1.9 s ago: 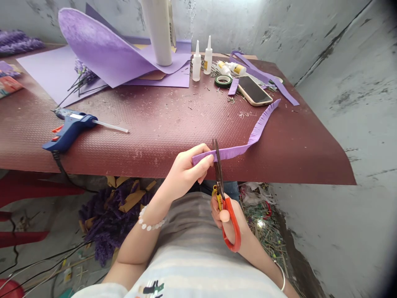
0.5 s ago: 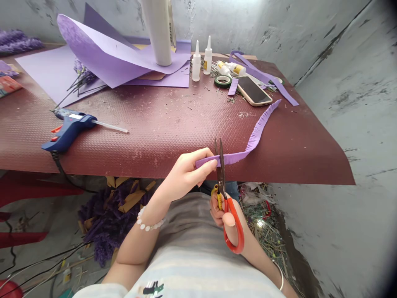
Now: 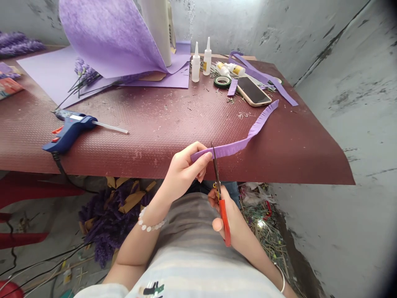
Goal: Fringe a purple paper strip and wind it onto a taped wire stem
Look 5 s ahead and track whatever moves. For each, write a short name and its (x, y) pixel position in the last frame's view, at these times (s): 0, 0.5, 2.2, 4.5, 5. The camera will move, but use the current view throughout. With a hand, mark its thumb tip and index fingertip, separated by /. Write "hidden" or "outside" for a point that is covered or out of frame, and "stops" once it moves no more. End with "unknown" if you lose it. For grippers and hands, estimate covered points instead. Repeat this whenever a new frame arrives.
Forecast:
left hand: (213, 154)/(207, 163) (215, 157)/(209, 166) (214, 157)/(211, 166) (216, 157)/(209, 172) (215, 156)/(209, 171)
right hand: (203, 220)/(209, 197) (207, 219)/(211, 197) (215, 212)/(214, 206) unknown

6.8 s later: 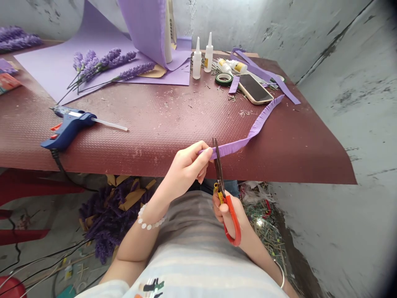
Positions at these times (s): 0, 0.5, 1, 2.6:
red-handled scissors: (222, 189) (234, 185) (232, 185) hidden
fringed purple paper strip: (251, 136) (262, 136) stops
left hand: (214, 149)/(208, 164) (202, 140)/(214, 147) (215, 148)/(210, 155) (204, 139)/(216, 149)
right hand: (222, 206)/(217, 208) (231, 201)/(222, 205) (228, 200)/(221, 206) unknown

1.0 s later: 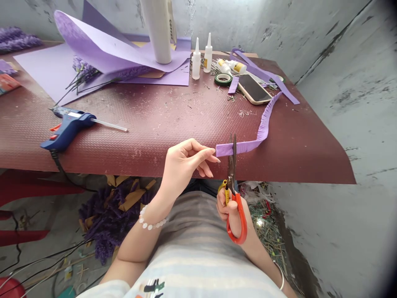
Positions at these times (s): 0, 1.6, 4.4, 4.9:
fringed purple paper strip: (261, 137) (261, 137) (253, 141) (252, 141)
left hand: (215, 148)/(210, 156) (203, 139)/(215, 150) (217, 156)/(210, 169) (218, 155)/(212, 169)

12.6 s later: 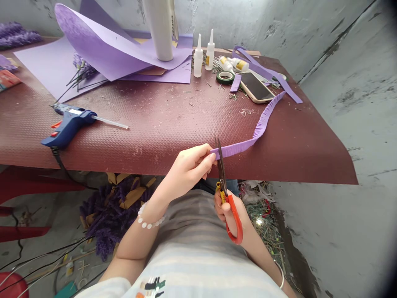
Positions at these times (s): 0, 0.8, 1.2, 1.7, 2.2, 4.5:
fringed purple paper strip: (257, 135) (257, 131) (257, 130) (256, 131) (257, 130) (261, 124)
left hand: (216, 155)/(214, 167) (218, 155)/(211, 168) (218, 154)/(212, 168) (215, 153)/(212, 166) (215, 150)/(211, 164) (212, 142)/(210, 154)
right hand: (224, 204)/(217, 207) (211, 198)/(216, 196) (212, 197)/(219, 201) (221, 201)/(220, 206) (212, 204)/(216, 194) unknown

